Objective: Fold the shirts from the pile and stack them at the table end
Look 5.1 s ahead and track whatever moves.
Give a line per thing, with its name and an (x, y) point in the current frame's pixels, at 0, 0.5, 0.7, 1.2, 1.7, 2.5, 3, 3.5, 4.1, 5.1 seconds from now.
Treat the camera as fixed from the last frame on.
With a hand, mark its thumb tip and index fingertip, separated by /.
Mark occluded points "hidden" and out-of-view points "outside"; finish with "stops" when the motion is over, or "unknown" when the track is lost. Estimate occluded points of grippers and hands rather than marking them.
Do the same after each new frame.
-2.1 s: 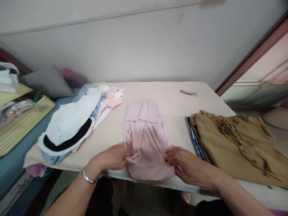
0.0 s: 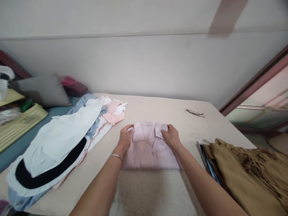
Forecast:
left hand: (133, 130)/(134, 125) (137, 134)/(136, 126) (138, 135)/(136, 127) (137, 135)/(136, 127) (136, 135)/(134, 126) (133, 132)/(131, 127) (129, 143)/(125, 142) (129, 141)/(128, 146) (129, 141)/(129, 146) (130, 130)/(129, 133)
right hand: (163, 130)/(165, 128) (153, 132)/(158, 124) (153, 132)/(158, 126) (156, 131)/(156, 130) (150, 123)/(150, 122) (169, 126)/(171, 126) (164, 144)/(168, 146) (165, 145)/(167, 147) (160, 143)/(158, 143) (166, 145)/(171, 147)

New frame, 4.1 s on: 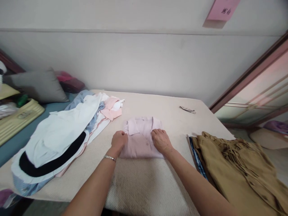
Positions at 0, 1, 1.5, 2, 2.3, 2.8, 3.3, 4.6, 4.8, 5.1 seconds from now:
left hand: (126, 135)/(126, 139) (127, 125)/(126, 128) (127, 124)/(127, 127) (128, 126)/(128, 123) (131, 125)/(130, 118) (126, 143)/(122, 147) (127, 142)/(123, 144) (129, 123)/(128, 121) (127, 123)/(125, 122) (127, 134)/(124, 136)
right hand: (155, 136)/(152, 137) (159, 138)/(164, 140) (159, 138)/(164, 140) (159, 138)/(165, 140) (159, 138)/(165, 140) (159, 138)/(165, 140) (159, 138)/(165, 140) (159, 138)/(165, 140) (159, 138)/(165, 140) (161, 136)/(165, 137)

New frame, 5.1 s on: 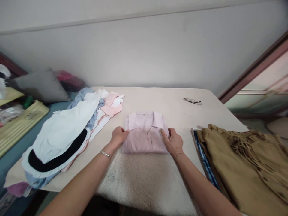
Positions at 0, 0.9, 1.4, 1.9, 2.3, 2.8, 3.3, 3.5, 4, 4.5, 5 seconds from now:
pale pink collared shirt: (145, 134) (147, 143) (151, 154) (271, 152) (258, 166) (253, 171) (259, 174) (259, 173) (247, 170) (254, 168) (275, 175)
left hand: (127, 130)/(124, 132) (132, 141)/(132, 138) (139, 151)/(138, 142) (256, 146)/(234, 123) (245, 165)/(226, 143) (239, 168)/(226, 150) (230, 158)/(210, 143) (244, 155)/(231, 135) (240, 155)/(226, 137) (260, 186)/(235, 155) (276, 198)/(255, 165)
right hand: (162, 131)/(167, 132) (167, 136)/(165, 135) (176, 139)/(172, 138) outside outside outside outside (278, 148)/outside (250, 142)/(260, 136) (256, 155)/(268, 148) outside

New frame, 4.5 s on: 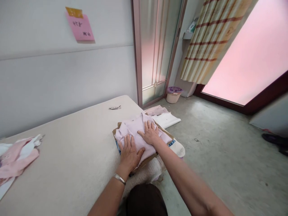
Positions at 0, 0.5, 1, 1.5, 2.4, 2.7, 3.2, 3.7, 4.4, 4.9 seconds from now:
pale pink collared shirt: (141, 138) (145, 137) (141, 140) (141, 140) (141, 140) (142, 140) (141, 139) (137, 142) (138, 142) (140, 139)
left hand: (143, 147)/(132, 136) (143, 150)/(134, 139) (121, 157)/(122, 157) (125, 156)/(126, 159) (127, 160)/(125, 159) (158, 186)/(161, 183) (162, 188)/(164, 189) (158, 193)/(162, 196) (158, 192)/(162, 195) (160, 189)/(161, 189)
right hand: (139, 130)/(145, 122) (168, 130)/(170, 132) (167, 131)/(165, 134) (164, 129)/(165, 134) (170, 131)/(168, 133) (167, 131)/(165, 133) (168, 130)/(168, 131) (139, 149)/(145, 135) (135, 132)/(143, 122) (124, 130)/(125, 123)

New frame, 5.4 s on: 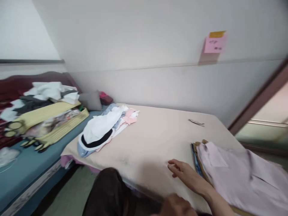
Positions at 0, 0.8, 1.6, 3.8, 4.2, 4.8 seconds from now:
white shirt with black band: (99, 128) (101, 125) (128, 137) (138, 151) (137, 152) (134, 150)
right hand: (170, 163)/(168, 166) (157, 162)/(161, 169) (162, 155)/(163, 163) (169, 166)/(170, 159) (169, 162)/(170, 161) (154, 161)/(154, 150)

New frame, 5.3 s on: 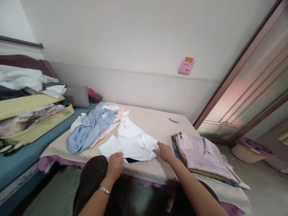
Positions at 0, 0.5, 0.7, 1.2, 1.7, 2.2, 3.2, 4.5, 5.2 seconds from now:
white shirt with black band: (131, 144) (132, 144) (138, 147) (138, 150) (137, 149) (135, 144) stops
left hand: (121, 158)/(124, 156) (120, 157)/(122, 158) (119, 157)/(120, 160) (117, 153)/(117, 152) (122, 165)/(127, 165) (126, 152)/(124, 155) (129, 151)/(131, 150) (128, 159)/(129, 150) (130, 164)/(132, 154)
right hand: (156, 148)/(159, 146) (158, 150)/(156, 150) (169, 145)/(169, 148) (176, 160)/(175, 160) (166, 165)/(163, 164) (161, 151)/(162, 151) (161, 145)/(161, 150) (161, 149)/(160, 150) (162, 148)/(161, 149)

